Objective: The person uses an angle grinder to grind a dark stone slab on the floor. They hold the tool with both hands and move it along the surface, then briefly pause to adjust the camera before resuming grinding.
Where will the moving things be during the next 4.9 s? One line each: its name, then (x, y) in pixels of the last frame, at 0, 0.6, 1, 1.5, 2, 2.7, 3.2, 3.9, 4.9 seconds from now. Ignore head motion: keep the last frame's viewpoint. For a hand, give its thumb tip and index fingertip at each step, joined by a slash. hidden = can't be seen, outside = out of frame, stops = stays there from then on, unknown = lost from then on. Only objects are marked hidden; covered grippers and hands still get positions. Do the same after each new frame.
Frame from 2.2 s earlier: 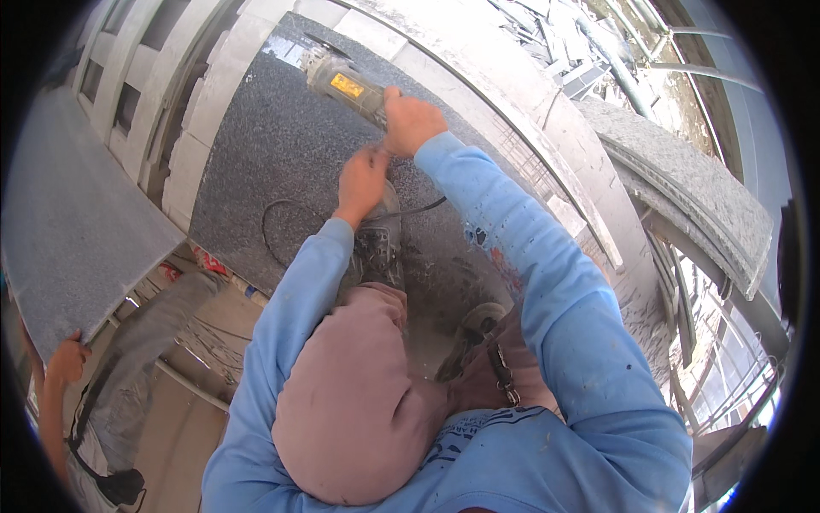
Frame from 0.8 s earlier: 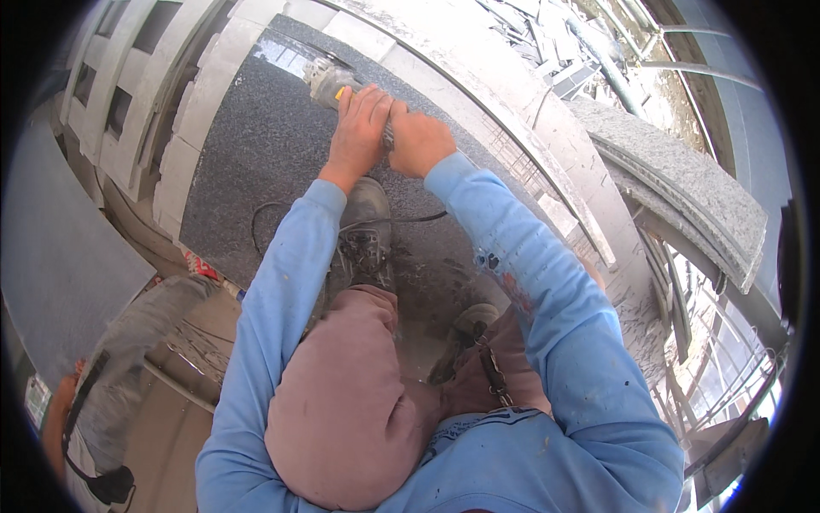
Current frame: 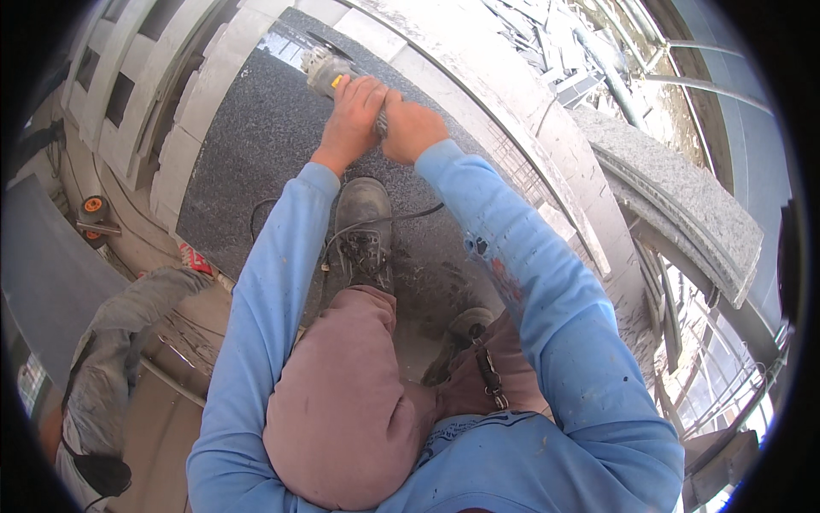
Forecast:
grey angle grinder with yellow label: (340, 81) (328, 72) (346, 88) (353, 91) (346, 86) (333, 77) (346, 88) (358, 94) (339, 81)
left hand: (378, 115)/(388, 89) (370, 108)/(377, 80) (387, 125)/(397, 98) (393, 129)/(403, 102) (387, 122)/(396, 96) (372, 108)/(381, 84) (390, 127)/(398, 99) (395, 133)/(409, 107) (380, 116)/(389, 91)
right hand: (394, 135)/(398, 110) (381, 124)/(386, 98) (400, 147)/(405, 118) (406, 150)/(412, 122) (401, 142)/(406, 117) (386, 128)/(390, 103) (399, 145)/(405, 117) (413, 152)/(417, 127) (393, 136)/(397, 110)

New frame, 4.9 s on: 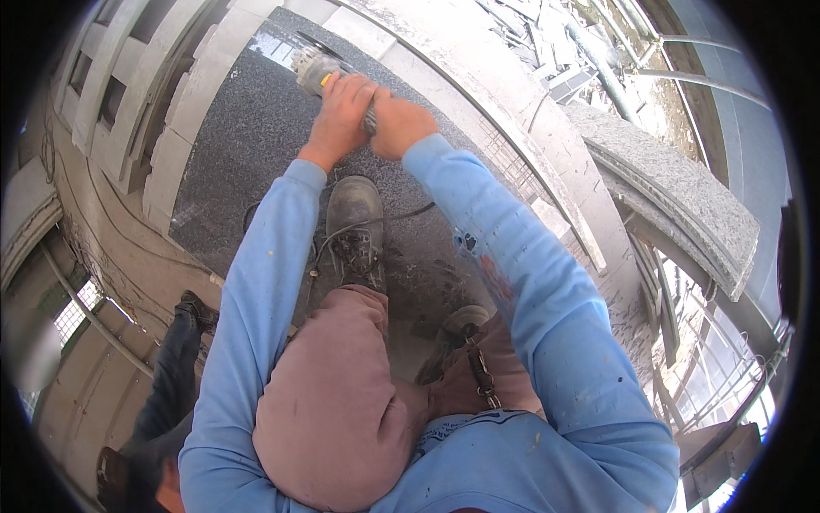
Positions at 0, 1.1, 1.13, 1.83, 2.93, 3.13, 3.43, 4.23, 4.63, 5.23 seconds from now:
grey angle grinder with yellow label: (328, 80) (355, 97) (356, 97) (346, 93) (328, 78) (335, 84) (355, 99) (355, 97) (349, 93) (339, 85)
left hand: (370, 113)/(378, 89) (392, 138)/(408, 112) (392, 137)/(409, 112) (384, 128)/(397, 104) (371, 113)/(378, 87) (378, 122)/(386, 95) (390, 141)/(408, 115) (390, 138)/(406, 113) (387, 132)/(400, 106) (378, 124)/(390, 97)
right hand: (384, 133)/(387, 107) (410, 160)/(416, 131) (410, 158)/(416, 130) (400, 149)/(406, 123) (381, 132)/(385, 105) (388, 144)/(393, 115) (407, 163)/(414, 133) (409, 159)/(416, 132) (405, 152)/(408, 126) (395, 142)/(398, 117)

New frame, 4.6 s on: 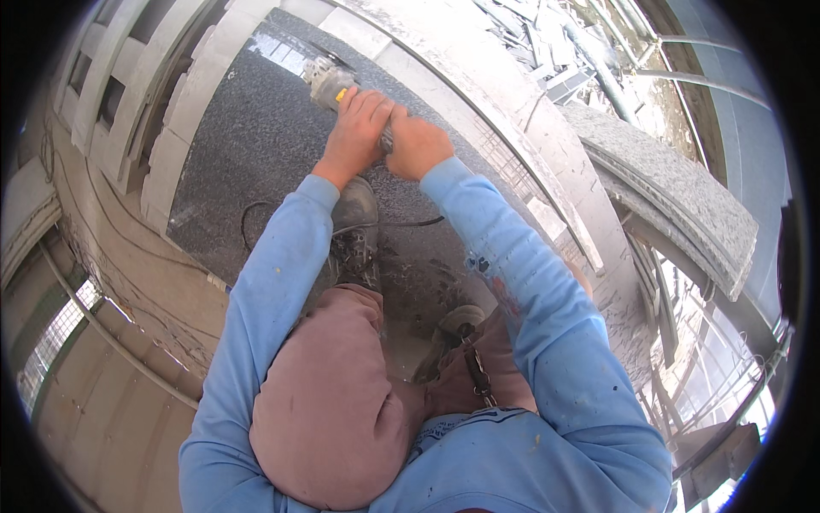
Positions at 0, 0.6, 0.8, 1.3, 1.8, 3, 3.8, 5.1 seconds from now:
grey angle grinder with yellow label: (343, 94) (333, 86) (329, 83) (339, 92) (357, 106) (343, 94) (332, 84) (354, 101)
left hand: (381, 132)/(394, 106) (373, 124)/(384, 97) (370, 120)/(380, 94) (378, 132)/(390, 102) (392, 145)/(408, 120) (381, 130)/(394, 105) (371, 122)/(382, 95) (389, 137)/(404, 115)
right hand: (399, 152)/(402, 125) (389, 142)/(392, 117) (384, 138)/(387, 112) (392, 151)/(397, 121) (412, 168)/(418, 142) (396, 149)/(401, 122) (384, 139)/(388, 111) (408, 160)/(413, 134)

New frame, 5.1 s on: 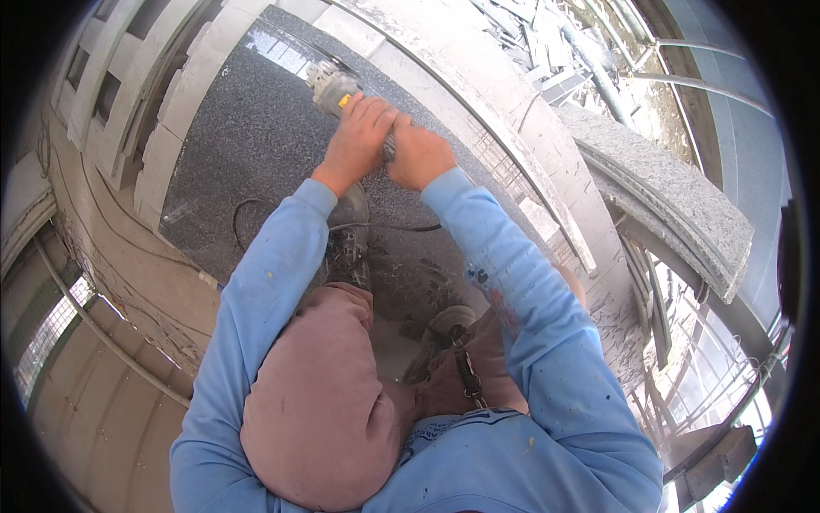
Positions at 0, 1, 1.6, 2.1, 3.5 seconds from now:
grey angle grinder with yellow label: (346, 99) (329, 84) (357, 109) (350, 104) (365, 106)
left hand: (381, 135)/(396, 113) (368, 123)/(379, 95) (389, 149)/(407, 122) (387, 138)/(401, 118) (406, 137)/(412, 121)
right hand: (399, 158)/(405, 132) (382, 142)/(385, 114) (410, 171)/(416, 145) (407, 164)/(410, 139) (414, 168)/(418, 131)

